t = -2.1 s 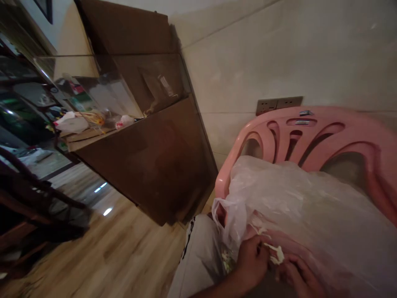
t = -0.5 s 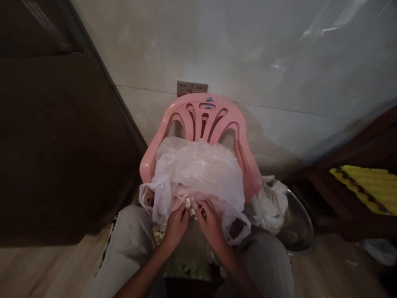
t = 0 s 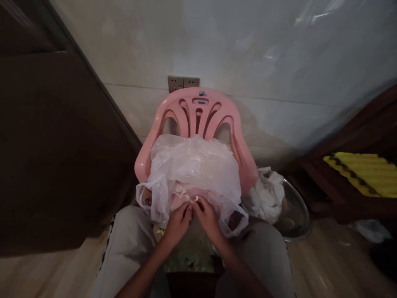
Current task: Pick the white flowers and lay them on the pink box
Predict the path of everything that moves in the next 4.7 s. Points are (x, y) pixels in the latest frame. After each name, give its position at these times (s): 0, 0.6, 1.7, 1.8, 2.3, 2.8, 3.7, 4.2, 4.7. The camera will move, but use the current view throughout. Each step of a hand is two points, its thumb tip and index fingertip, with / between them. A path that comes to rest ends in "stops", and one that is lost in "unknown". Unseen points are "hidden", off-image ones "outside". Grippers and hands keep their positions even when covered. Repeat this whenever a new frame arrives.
left hand: (192, 206)/(197, 207) (190, 203)/(192, 209) (191, 202)/(194, 204) (190, 201)/(193, 205) (180, 195)/(181, 199) (178, 195)/(180, 198) (190, 203)/(192, 207) (190, 208)/(194, 207) (175, 198)/(177, 203)
right hand: (193, 202)/(192, 201) (193, 201)/(192, 194) (194, 201)/(192, 203) (194, 201)/(191, 204) (206, 201)/(206, 204) (200, 201)/(201, 208) (192, 202)/(191, 205) (194, 202)/(191, 206) (208, 201)/(209, 206)

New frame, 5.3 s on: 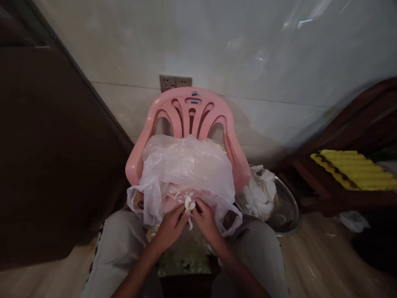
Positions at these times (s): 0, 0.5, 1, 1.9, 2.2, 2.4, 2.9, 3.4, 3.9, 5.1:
string of white flowers: (189, 207) (184, 206) (187, 206) (182, 201) stops
left hand: (190, 212)/(194, 211) (173, 201)/(177, 204) (166, 198)/(165, 194) (184, 206)/(187, 213) (185, 205)/(186, 214) (184, 205)/(186, 213) (186, 207)/(188, 212) (184, 207)/(187, 213) (185, 206)/(189, 210) (185, 207)/(188, 215)
right hand: (191, 206)/(189, 208) (196, 203)/(195, 210) (205, 201)/(204, 207) (186, 206)/(186, 209) (186, 205)/(188, 209) stops

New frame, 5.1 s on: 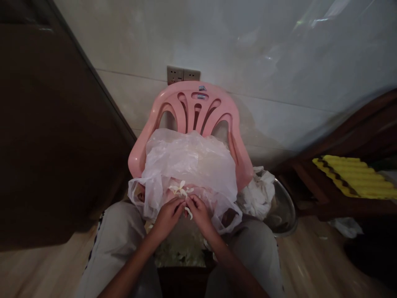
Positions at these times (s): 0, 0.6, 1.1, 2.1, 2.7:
left hand: (186, 203)/(188, 210) (185, 203)/(188, 210) (185, 204)/(190, 206) (151, 191)/(155, 194) (175, 194)/(177, 194)
right hand: (186, 198)/(187, 204) (187, 199)/(187, 201) (187, 202)/(186, 204) (207, 195)/(206, 194) (203, 195)/(201, 194)

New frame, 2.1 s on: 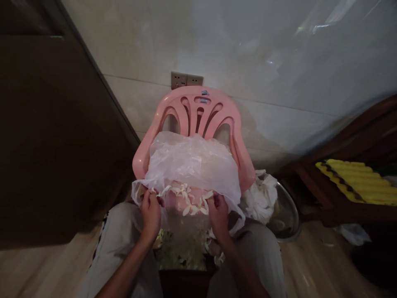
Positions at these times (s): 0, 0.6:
left hand: (154, 192)/(158, 195) (178, 196)/(179, 195)

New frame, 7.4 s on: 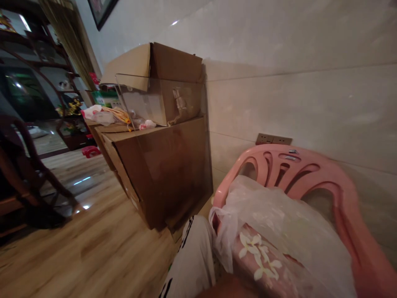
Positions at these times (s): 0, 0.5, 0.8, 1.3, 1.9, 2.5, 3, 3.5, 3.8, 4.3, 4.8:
small sprig of white flowers: hidden outside outside outside outside outside outside outside outside (256, 286) (257, 297)

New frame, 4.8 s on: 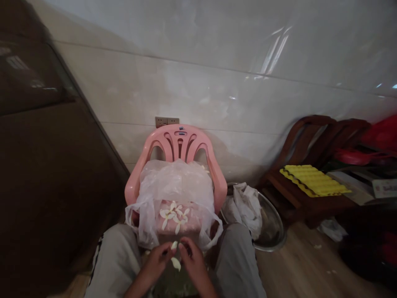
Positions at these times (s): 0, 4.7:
small sprig of white flowers: (175, 255) (175, 244)
right hand: (180, 245)/(178, 245) (178, 256)/(177, 269)

